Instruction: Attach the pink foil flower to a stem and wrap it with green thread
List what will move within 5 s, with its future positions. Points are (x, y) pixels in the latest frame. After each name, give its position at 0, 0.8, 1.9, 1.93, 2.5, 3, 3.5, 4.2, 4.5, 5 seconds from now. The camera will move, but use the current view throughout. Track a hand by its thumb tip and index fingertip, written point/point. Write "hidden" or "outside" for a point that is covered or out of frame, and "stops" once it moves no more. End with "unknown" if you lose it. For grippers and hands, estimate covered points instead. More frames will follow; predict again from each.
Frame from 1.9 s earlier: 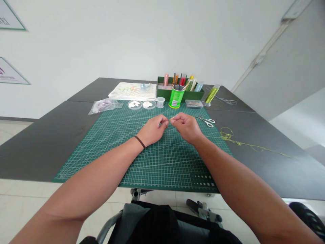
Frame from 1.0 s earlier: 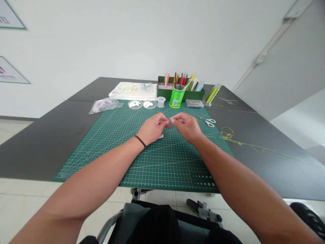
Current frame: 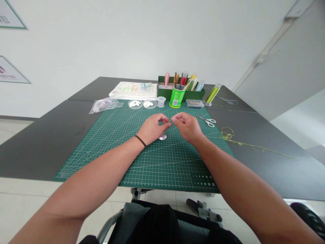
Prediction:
pink foil flower: (163, 137) (163, 135) (162, 136) (162, 136) (162, 137) (161, 139) (159, 140) (157, 141) (155, 138) (166, 119)
left hand: (170, 124)/(167, 124) (168, 123)/(167, 127) (169, 124)/(166, 126) (169, 124)/(166, 126) (169, 122)/(168, 125) (167, 123)/(168, 126) (169, 121)/(168, 125) (172, 125)/(168, 126) (169, 121)/(170, 125) (156, 108)/(161, 113)
right hand: (171, 119)/(172, 122) (171, 120)/(172, 122) (170, 120)/(171, 123) (170, 120)/(171, 123) (170, 119)/(170, 123) (170, 120)/(170, 122) (170, 120)/(172, 122) (169, 120)/(171, 121) (169, 119)/(172, 121) (183, 108)/(183, 111)

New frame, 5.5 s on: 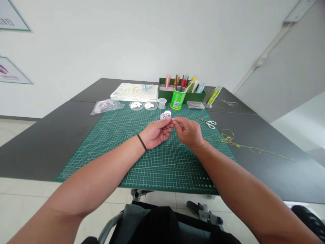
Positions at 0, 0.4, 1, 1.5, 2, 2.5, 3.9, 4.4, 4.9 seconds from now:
pink foil flower: (166, 116) (163, 109) (162, 104) (161, 103) (158, 102) (149, 96) (149, 96) (154, 97) (160, 100)
dark stem stick: hidden hidden hidden hidden hidden hidden (192, 70) (171, 133) (169, 133)
left hand: (169, 119)/(172, 122) (169, 120)/(168, 122) (167, 121)/(166, 123) (164, 120)/(164, 121) (161, 117)/(162, 118) (155, 112)/(156, 112) (156, 112)/(157, 112) (161, 115)/(162, 115) (165, 117)/(165, 118)
right hand: (173, 122)/(170, 122) (172, 125)/(166, 126) (171, 124)/(168, 124) (173, 120)/(171, 121) (178, 114)/(177, 118) (177, 97)/(176, 98) (193, 67)/(186, 66) (166, 117)/(167, 115) (165, 118)/(164, 114)

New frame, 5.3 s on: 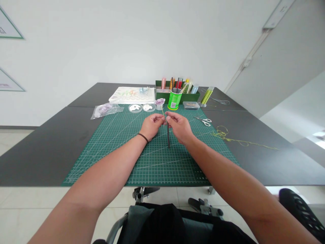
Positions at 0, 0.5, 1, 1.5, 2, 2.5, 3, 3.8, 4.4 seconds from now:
pink foil flower: (160, 102) (163, 103) (167, 104) (169, 104) (170, 104) (171, 106) (173, 105) (175, 107) (175, 107)
dark stem stick: (168, 132) (165, 131) (164, 132) (164, 132) (164, 132) (164, 134) (163, 134) (161, 133) (161, 132)
left hand: (165, 118)/(165, 118) (168, 120)/(167, 121) (167, 121)/(166, 122) (168, 121)/(166, 122) (169, 121)/(166, 122) (171, 122)/(169, 124) stops
right hand: (165, 117)/(164, 113) (166, 118)/(167, 117) (166, 118)/(167, 118) (165, 119)/(166, 118) (166, 119)/(166, 119) (166, 117)/(168, 121) (167, 118)/(168, 121) (168, 116)/(167, 117) (168, 117)/(168, 117)

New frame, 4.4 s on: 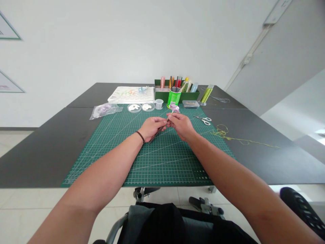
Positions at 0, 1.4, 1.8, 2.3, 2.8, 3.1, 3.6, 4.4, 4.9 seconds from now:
pink foil flower: (174, 106) (170, 102) (174, 104) (175, 105) (176, 104) (177, 104) (176, 104) (179, 104) (178, 100)
dark stem stick: (160, 131) (162, 117) (163, 119) (163, 120) (165, 119) (165, 120) (166, 119) (166, 119) (165, 116)
left hand: (170, 122)/(168, 123) (164, 117)/(164, 116) (165, 118)/(166, 118) (165, 118)/(166, 118) (166, 121)/(165, 118) (167, 122)/(166, 116) (166, 123)/(166, 116) (164, 122)/(165, 126) (163, 119)/(163, 123)

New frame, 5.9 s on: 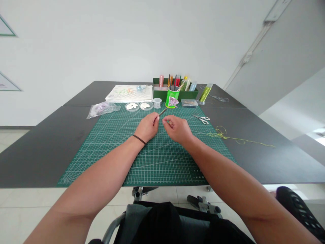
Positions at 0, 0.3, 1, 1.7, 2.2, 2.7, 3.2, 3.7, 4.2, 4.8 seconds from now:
pink foil flower: (173, 102) (177, 108) (186, 130) (195, 130) (190, 117) (171, 91) (166, 91) (173, 103) hidden hidden
dark stem stick: (160, 114) (162, 118) (169, 129) (171, 130) (167, 122) (156, 110) (153, 109) (159, 114) (165, 124) (170, 128)
left hand: (158, 118)/(159, 123) (159, 121)/(160, 123) (165, 130)/(164, 132) (167, 132)/(168, 133) (163, 125)/(165, 126) (155, 113)/(155, 115) (153, 112)/(154, 115) (157, 118)/(158, 121) (162, 126)/(163, 128) (166, 130)/(164, 132)
right hand: (163, 122)/(162, 123) (165, 120)/(162, 121) (171, 117)/(169, 119) (170, 119)/(172, 119) (168, 122)/(171, 122) (167, 121)/(170, 123) (167, 122)/(168, 124) (166, 123)/(164, 126) (170, 118)/(166, 120) (172, 116)/(168, 117)

